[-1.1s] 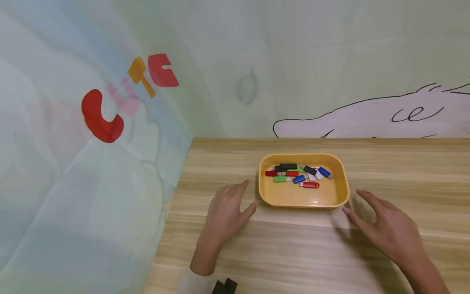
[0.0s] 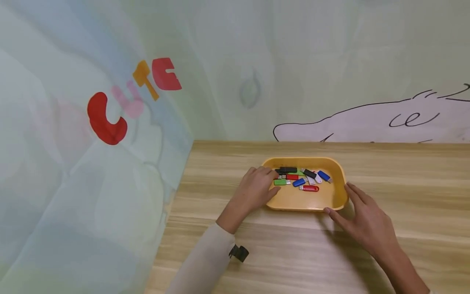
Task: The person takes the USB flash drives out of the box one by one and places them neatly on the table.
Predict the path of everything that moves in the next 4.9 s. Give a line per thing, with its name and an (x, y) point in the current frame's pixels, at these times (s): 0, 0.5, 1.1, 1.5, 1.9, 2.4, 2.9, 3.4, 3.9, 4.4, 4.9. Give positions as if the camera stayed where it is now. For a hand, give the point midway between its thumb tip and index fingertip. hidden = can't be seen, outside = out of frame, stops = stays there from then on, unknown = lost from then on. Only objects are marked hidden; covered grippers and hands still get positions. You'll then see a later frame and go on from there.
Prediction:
green USB flash drive: (281, 182) (281, 182) (287, 182) (288, 182) (287, 183) (288, 183) (287, 182) (285, 181) (281, 184) (272, 191) (264, 196)
left hand: (268, 183) (273, 181) (275, 181) (274, 179) (273, 182) (274, 182) (273, 181) (270, 182) (271, 184) (263, 189) (255, 195)

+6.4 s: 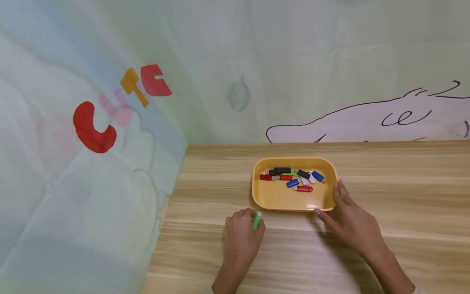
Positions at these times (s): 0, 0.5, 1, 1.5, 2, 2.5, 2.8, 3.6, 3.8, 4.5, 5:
left hand: (249, 217) (251, 219) (253, 220) (252, 220) (252, 221) (252, 219) (248, 213) (248, 192) (250, 188) (256, 176) (260, 175)

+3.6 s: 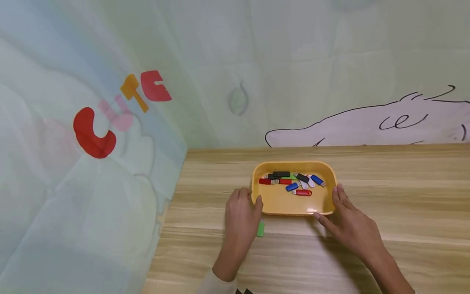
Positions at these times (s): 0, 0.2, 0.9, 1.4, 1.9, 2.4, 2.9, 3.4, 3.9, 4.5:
left hand: (248, 195) (250, 191) (255, 179) (259, 179) (263, 182) (262, 182) (263, 183) stops

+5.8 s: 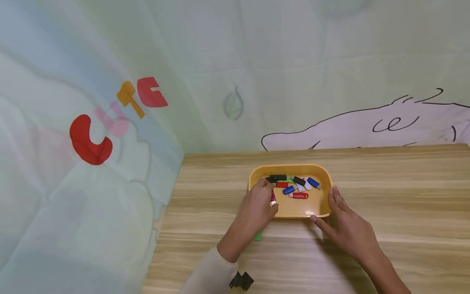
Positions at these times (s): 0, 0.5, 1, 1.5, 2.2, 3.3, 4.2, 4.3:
dark red USB flash drive: (272, 198) (271, 209) (270, 220) (271, 229) (268, 236) stops
left hand: (266, 195) (264, 206) (263, 217) (263, 227) (262, 235) stops

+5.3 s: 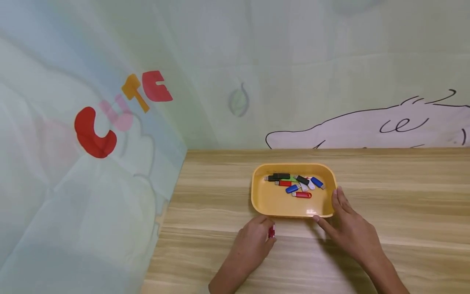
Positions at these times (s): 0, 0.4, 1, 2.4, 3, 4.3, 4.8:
left hand: (265, 233) (265, 224) (266, 212) (270, 191) stops

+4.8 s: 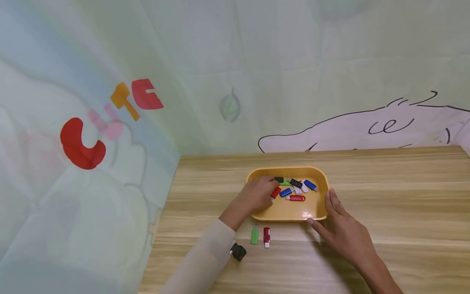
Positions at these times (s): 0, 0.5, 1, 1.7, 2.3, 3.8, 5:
bright red USB flash drive: (275, 194) (274, 194) (275, 196) (274, 196) (276, 197) (276, 228) (277, 241)
left hand: (266, 193) (267, 193) (268, 196) (267, 197) (269, 198) (269, 228) (269, 241)

